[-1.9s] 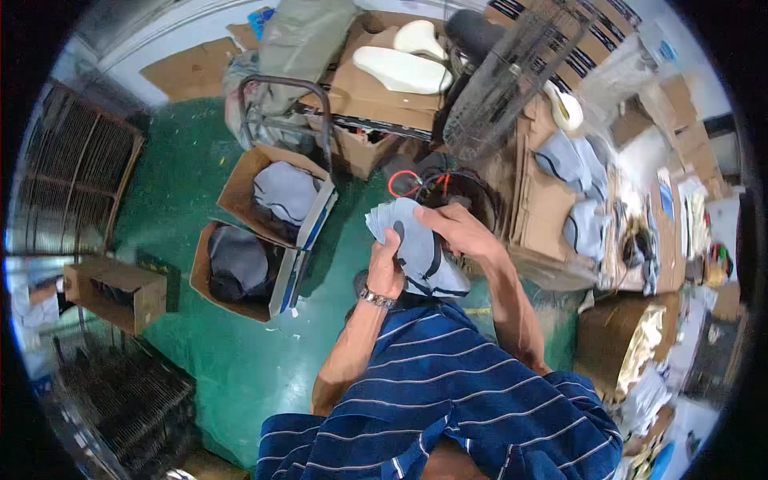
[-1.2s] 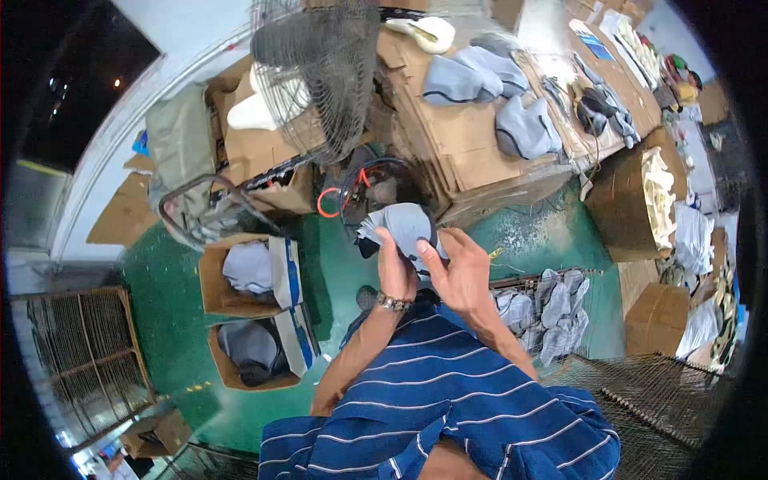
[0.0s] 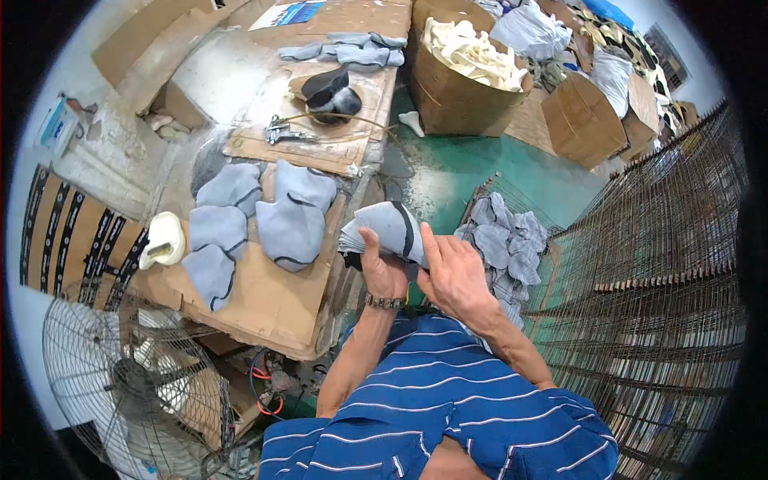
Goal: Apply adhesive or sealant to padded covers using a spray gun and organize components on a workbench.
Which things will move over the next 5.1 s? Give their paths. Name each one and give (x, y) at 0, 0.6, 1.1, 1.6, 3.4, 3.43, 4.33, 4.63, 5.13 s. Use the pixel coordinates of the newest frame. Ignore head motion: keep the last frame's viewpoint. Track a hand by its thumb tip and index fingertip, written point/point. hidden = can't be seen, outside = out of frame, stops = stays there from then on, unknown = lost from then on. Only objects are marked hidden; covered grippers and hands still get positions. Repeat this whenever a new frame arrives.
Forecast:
stack of grey saddle covers: (384, 233) (412, 119) (408, 88) (379, 59) (326, 13) (326, 13) (336, 84) (325, 87) (312, 66)
left hand: (362, 228)/(384, 215) (401, 114)/(413, 113) (412, 80)/(413, 85) (384, 55)/(373, 62) (306, 11)/(301, 11) (303, 12)/(297, 11) (330, 112)/(329, 106) (307, 108)/(309, 107) (283, 82)/(282, 82)
right hand: (429, 267)/(426, 223) (442, 141)/(447, 107) (446, 95)/(444, 65) (405, 52)/(397, 29) (357, 13)/(341, 26) (350, 10)/(336, 22) (362, 74)/(356, 78) (350, 73)/(344, 79) (322, 45)/(317, 52)

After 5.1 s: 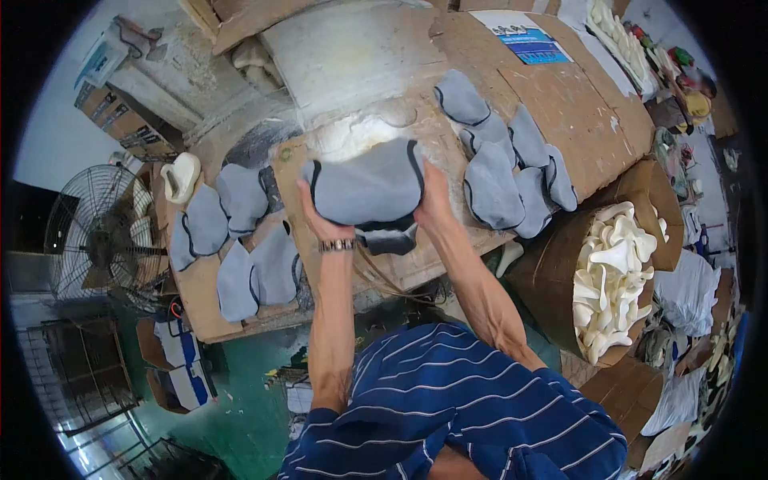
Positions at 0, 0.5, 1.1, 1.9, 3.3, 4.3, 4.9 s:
stack of grey saddle covers: (366, 186) (385, 212) (382, 201) (384, 194) (390, 184) (399, 196) (399, 196)
left hand: (297, 189)/(318, 172) (333, 228)/(346, 224) (324, 222)/(326, 225) (357, 192)/(337, 187) (412, 223)/(388, 194) (337, 248)/(316, 249) (305, 202)/(329, 205)
right hand: (419, 160)/(402, 163) (427, 222)/(417, 220) (431, 205)/(424, 206) (409, 199)/(423, 192) (427, 195)/(435, 179) (450, 220)/(460, 205) (457, 287)/(467, 270)

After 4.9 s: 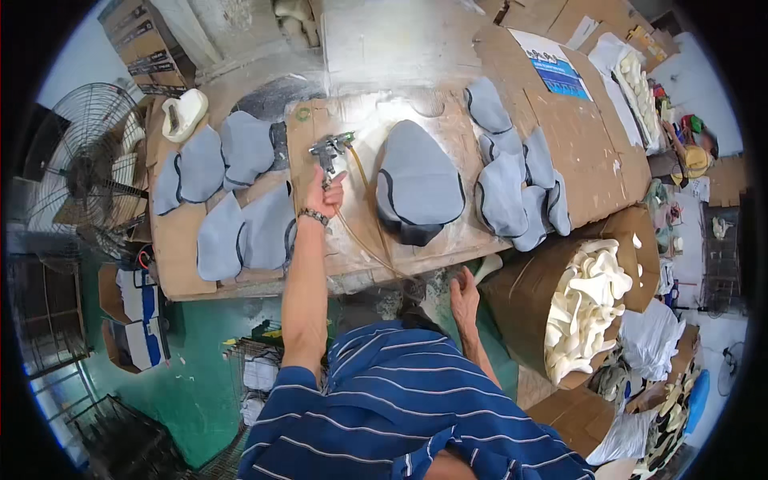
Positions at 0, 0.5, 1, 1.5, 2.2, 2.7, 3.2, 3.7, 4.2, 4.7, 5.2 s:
metal spray gun: (328, 156) (346, 203) (589, 267) (569, 298) (579, 336) (579, 335) (569, 333) (515, 391) (424, 479) (485, 474) (552, 413)
left hand: (318, 164)/(342, 173) (422, 263)/(417, 261) (442, 243)/(449, 191) (386, 221)/(404, 166) (401, 235)/(413, 171) (404, 233)/(397, 172) (394, 269)/(369, 225) (337, 308)/(322, 288) (335, 310)/(321, 288) (337, 288)/(330, 272) (412, 201)/(409, 178)
right hand: (455, 281)/(466, 267) (466, 275)/(473, 235) (585, 277)/(591, 261) (573, 318)/(580, 275) (572, 356)/(587, 310) (576, 358)/(588, 308) (554, 360)/(574, 300) (520, 415)/(527, 349) outside/(438, 449) outside/(501, 452) (548, 426)/(568, 387)

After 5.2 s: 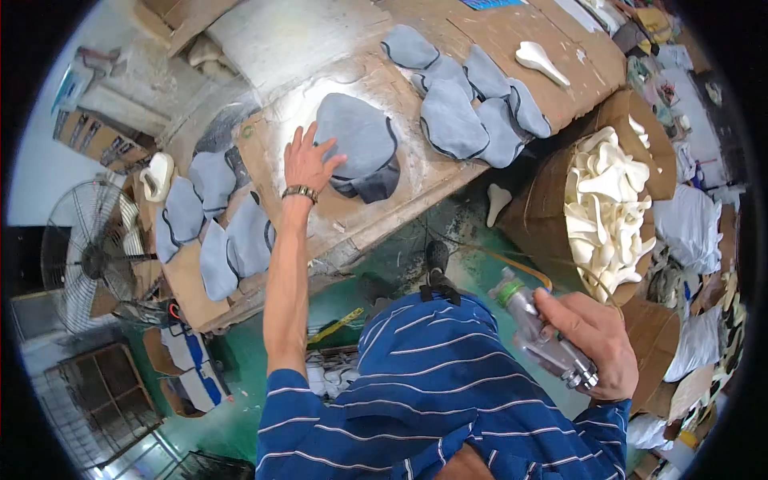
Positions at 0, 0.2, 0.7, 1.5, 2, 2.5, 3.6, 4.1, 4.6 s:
metal spray gun: (540, 330) (567, 301) (590, 271) (572, 156) (526, 159) (545, 191) (597, 201) (588, 221) (509, 231)
grey saddle cover: hidden hidden hidden hidden hidden hidden hidden (348, 128) (253, 149)
left hand: (343, 157)/(334, 138) (339, 163)/(324, 147) (333, 169)/(316, 157) (336, 165)/(324, 152) (291, 213)/(286, 208) (314, 263)/(314, 259) (336, 172)/(327, 156) (326, 166)/(320, 157) (214, 168)/(207, 160)
right hand: (543, 351)/(544, 286) (560, 335)/(554, 270) (580, 310)/(571, 248) (577, 214)/(553, 141) (548, 219)/(508, 139) (565, 234)/(534, 166) (595, 249)/(585, 187) (591, 259)/(575, 199) (534, 253)/(511, 193)

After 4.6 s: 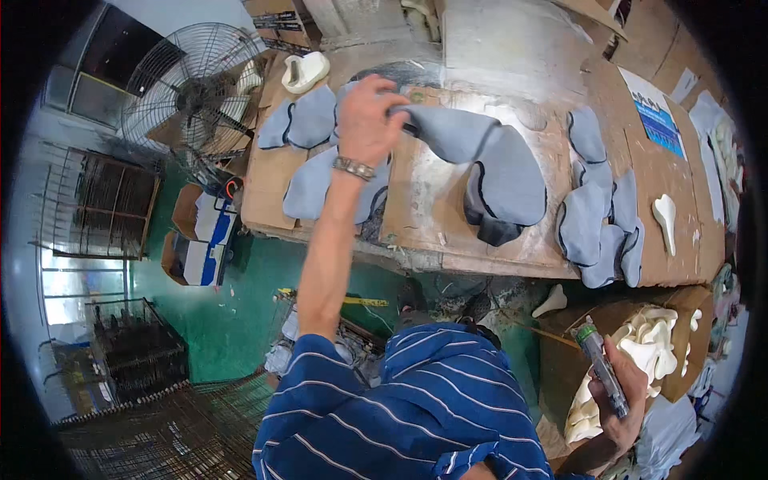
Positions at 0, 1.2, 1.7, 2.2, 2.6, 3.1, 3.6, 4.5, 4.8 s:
metal spray gun: (601, 367) (431, 141) (435, 155) stops
grey saddle cover: (450, 132) (235, 220) (277, 321) (311, 380) (301, 386) (291, 391) (282, 396) (349, 392) hidden
pair of grey saddle covers: (319, 188) (319, 188) (319, 188) (350, 163) (354, 179) (261, 262) (241, 356) (320, 329) (320, 329)
left hand: (403, 117)/(402, 105) (201, 242)/(195, 235) (262, 351)/(254, 348) (321, 392)/(317, 395) (338, 410)/(337, 412) (324, 386)/(322, 389) (294, 403)/(291, 407) (362, 397)/(364, 403) (329, 363)/(330, 365)
right hand: (594, 387)/(612, 337) (433, 153)/(438, 130) (349, 209)/(348, 225) (371, 162)/(380, 166) (373, 162)/(375, 167) (248, 247)/(250, 243) (238, 357)/(236, 352) (323, 308)/(323, 309) (330, 295)/(333, 296)

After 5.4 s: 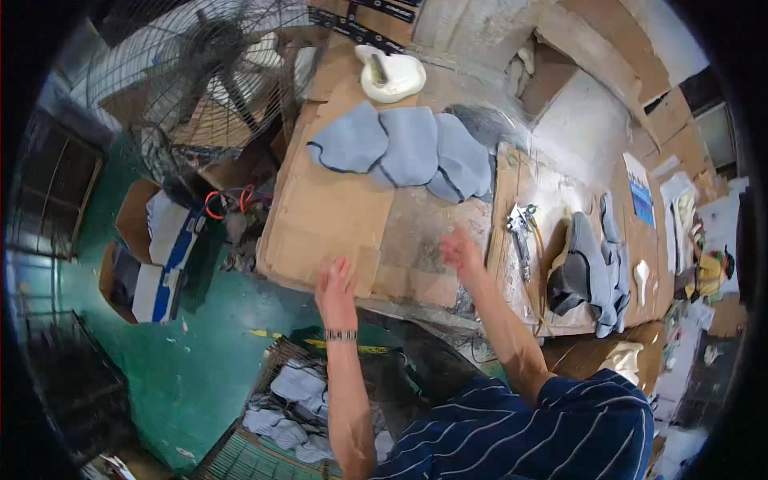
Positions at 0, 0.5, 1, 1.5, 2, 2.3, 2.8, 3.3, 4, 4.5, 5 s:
pair of grey saddle covers: (377, 144) (378, 137) (206, 346) (280, 462) (335, 407) (324, 422) (322, 425) (324, 426) hidden hidden hidden
grey saddle cover: (461, 158) (467, 142) (278, 256) (241, 411) (288, 394) (288, 394) (288, 394) (288, 394) hidden hidden hidden
left hand: (327, 269)/(326, 259) (356, 142)/(349, 143) (228, 382)/(219, 370) (310, 469)/(305, 461) (352, 401)/(359, 391) (345, 406)/(350, 403) (367, 413)/(373, 402) (366, 416)/(366, 409) (536, 359)/(531, 343) (595, 327)/(582, 324) (602, 317)/(587, 315)
right hand: (453, 228)/(443, 239) (483, 150)/(485, 155) (314, 225)/(307, 213) (246, 395)/(246, 389) (320, 382)/(313, 374) (333, 418)/(334, 414) (331, 407)/(333, 404) (385, 382)/(384, 380) (525, 382)/(514, 375) (595, 353)/(588, 353) (619, 333)/(616, 332)

